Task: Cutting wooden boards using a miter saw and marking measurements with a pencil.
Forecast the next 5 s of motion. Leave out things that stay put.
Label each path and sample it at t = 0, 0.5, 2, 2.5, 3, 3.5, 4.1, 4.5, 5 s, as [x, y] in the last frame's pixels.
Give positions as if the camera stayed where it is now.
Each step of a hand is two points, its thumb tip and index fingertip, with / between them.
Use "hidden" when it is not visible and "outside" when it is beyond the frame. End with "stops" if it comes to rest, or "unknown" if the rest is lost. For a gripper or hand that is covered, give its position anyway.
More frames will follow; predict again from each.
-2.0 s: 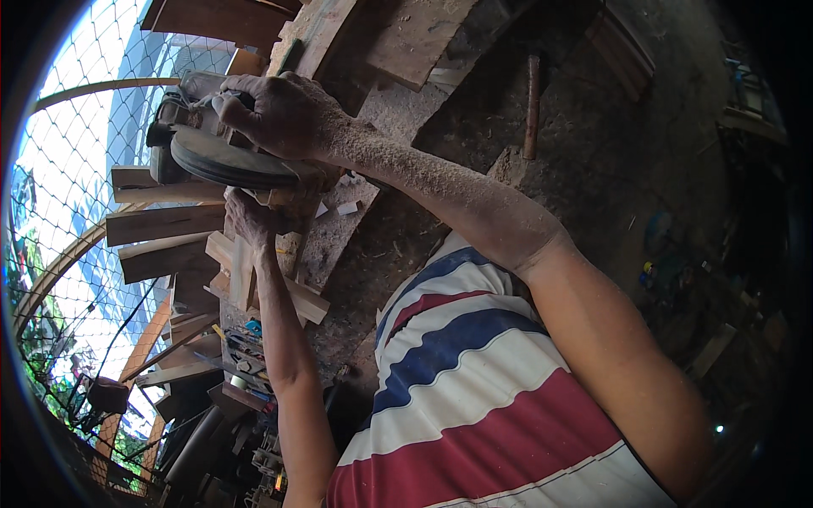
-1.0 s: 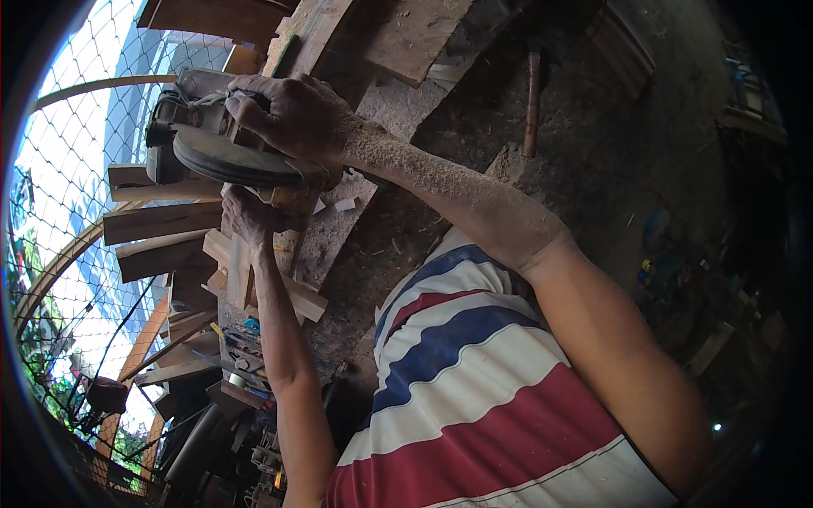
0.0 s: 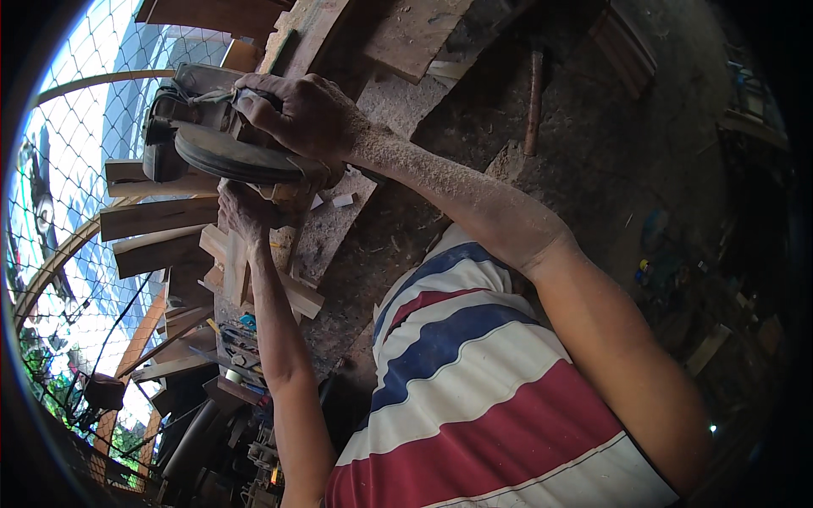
miter saw: [222, 131] [225, 130] [171, 136] stops
short wooden board: [314, 32] [314, 32] [332, 48] outside outside outside stops
pale wooden board: [236, 255] [237, 255] [243, 240] [241, 248] [241, 251] [249, 218] [375, 261] [382, 264] [378, 271]
pale wooden template board: [286, 290] [286, 290] [286, 290] [286, 290] [286, 290] [286, 290] [286, 290] [286, 290] [250, 323]
left hand: [246, 183]/[234, 176] [247, 183]/[232, 174] [274, 180]/[235, 176] [275, 183]/[243, 178] [274, 184]/[245, 177] [262, 185]/[220, 177] [367, 279]/[349, 272] [365, 276]/[333, 278] [296, 272]/[284, 284]
right hand: [244, 103]/[250, 87] [249, 105]/[255, 84] [372, 27]/[350, 8] outside outside [302, 190]/[266, 181] [399, 224]/[364, 220] [361, 237]/[346, 227] [277, 242]/[284, 227]

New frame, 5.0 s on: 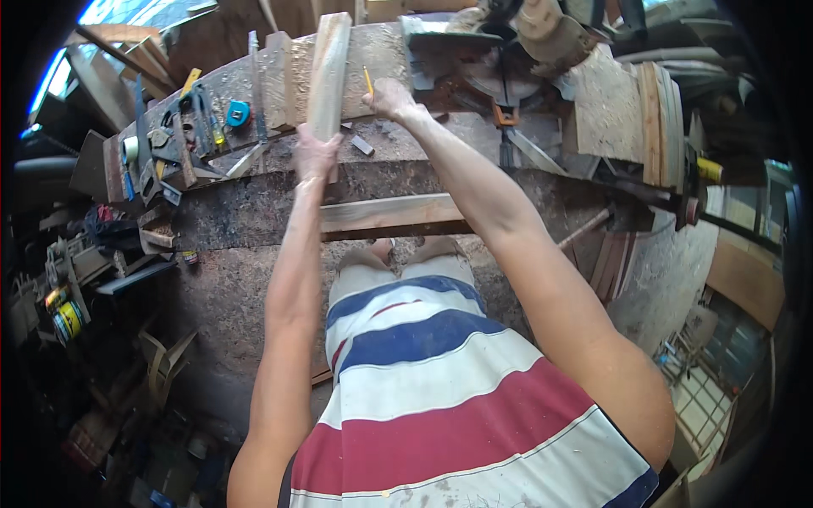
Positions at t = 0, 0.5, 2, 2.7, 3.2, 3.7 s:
pale wooden board: [396, 211] hidden hidden [413, 221] [407, 222] [328, 223]
pale wooden template board: [327, 95] [423, 214] [417, 209] [440, 210] [421, 210] [413, 212]
yellow pencil: [370, 84] hidden [491, 210] [501, 218] [512, 218] hidden
left hand: [340, 132]/[309, 128] [358, 232]/[366, 197] [462, 207]/[474, 183] [395, 222]/[405, 182] [387, 214]/[396, 190] [380, 207]/[378, 199]
right hand: [365, 97]/[379, 98] [510, 224]/[504, 220] [478, 196]/[490, 187] [482, 206]/[496, 193] [490, 206]/[496, 193] [509, 194]/[514, 183]

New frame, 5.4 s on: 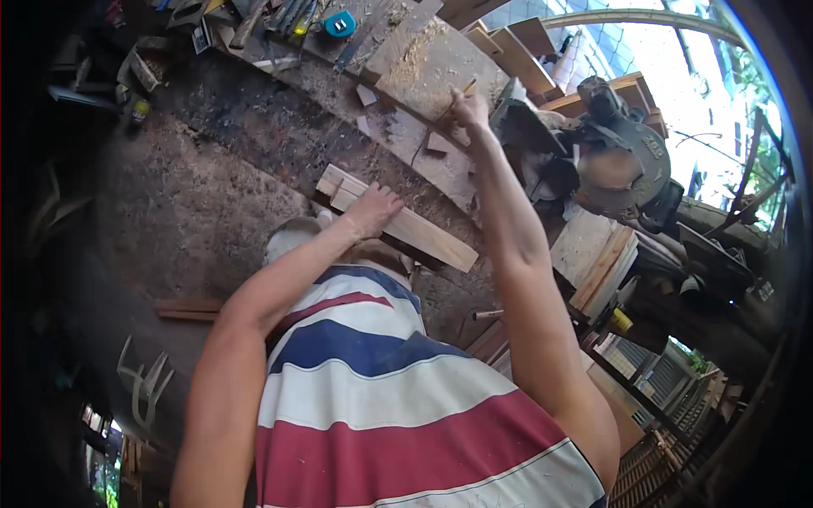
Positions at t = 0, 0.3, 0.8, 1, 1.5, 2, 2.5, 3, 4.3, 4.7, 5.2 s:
pale wooden board: [330, 182] [330, 182] [406, 230] [438, 254] [486, 246] [534, 226] [460, 133] [455, 215] [470, 169] [495, 113] [495, 116]
pale wooden template board: [406, 225] [331, 202] [291, 150] [317, 160] [362, 181] [390, 207] stops
left hand: [383, 214]/[395, 199] [288, 228]/[284, 200] [256, 185]/[250, 157] [277, 179]/[280, 150] [327, 188]/[339, 162] [427, 231]/[438, 175] [481, 178]/[486, 142] [415, 214]/[436, 183] [442, 152]/[460, 131] [472, 110]/[480, 78] [484, 116]/[494, 88]
right hand: [448, 83]/[451, 102] [468, 143]/[466, 144] [402, 243]/[417, 219] [427, 267]/[449, 251] [462, 273]/[484, 263] [497, 264]/[529, 253] [480, 223]/[501, 189] [484, 235]/[460, 226] [464, 247]/[457, 240] [515, 150]/[498, 155] [515, 140]/[498, 152]

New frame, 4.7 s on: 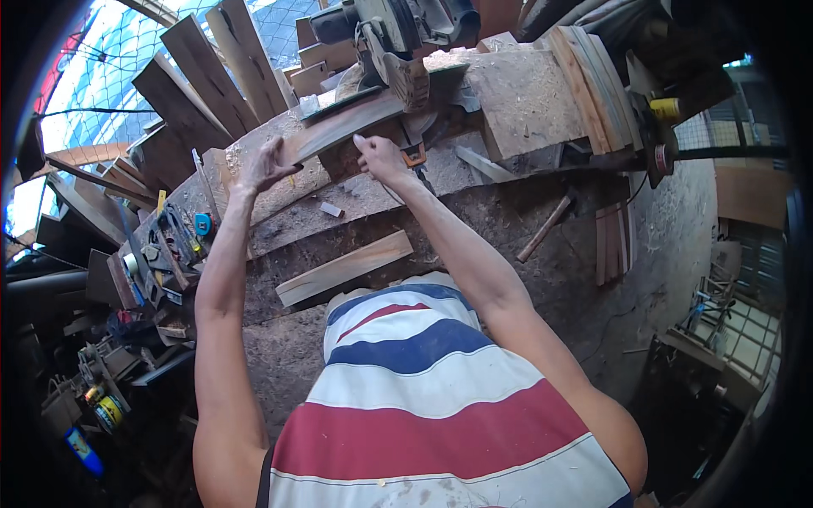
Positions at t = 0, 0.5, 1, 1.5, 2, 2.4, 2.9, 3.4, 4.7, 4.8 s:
miter saw: [394, 32] [394, 32] [398, 21] [420, 54] [423, 62] [423, 64] [422, 63] [420, 55] [424, 68] [424, 69]
left hand: [299, 163]/[282, 138] [319, 147]/[302, 124] [321, 144]/[303, 121] [326, 142]/[305, 124] [328, 143]/[306, 127] [325, 147]/[304, 128] [332, 147]/[309, 128] [346, 123]/[334, 103] stops
right hand: [356, 137]/[362, 150] [343, 135]/[352, 153] outside [460, 1]/[468, 16] [471, 15]/[475, 30] [474, 15]/[476, 31] [474, 17]/[474, 36] outside/[462, 10] [497, 28]/[470, 41] [497, 29]/[471, 42]

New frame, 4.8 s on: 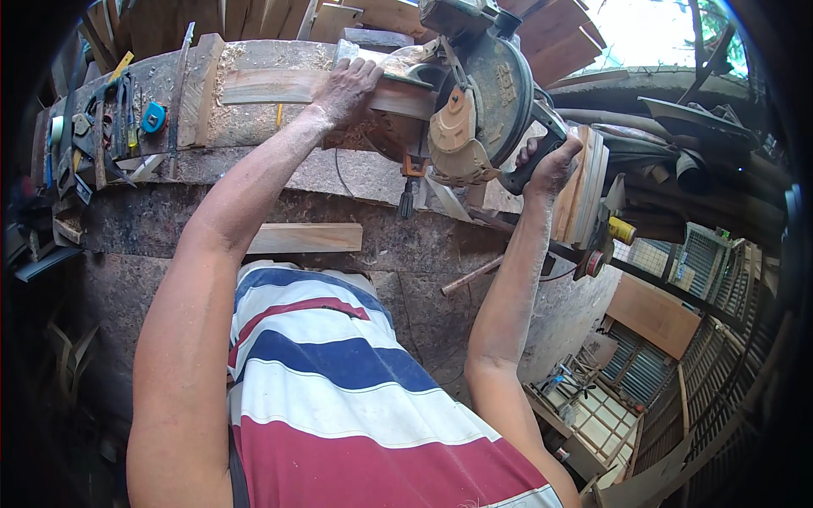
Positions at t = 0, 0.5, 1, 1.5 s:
right hand: [578, 131]/[545, 117] [574, 135]/[544, 116] [573, 139]/[542, 118] [564, 142]/[541, 121]

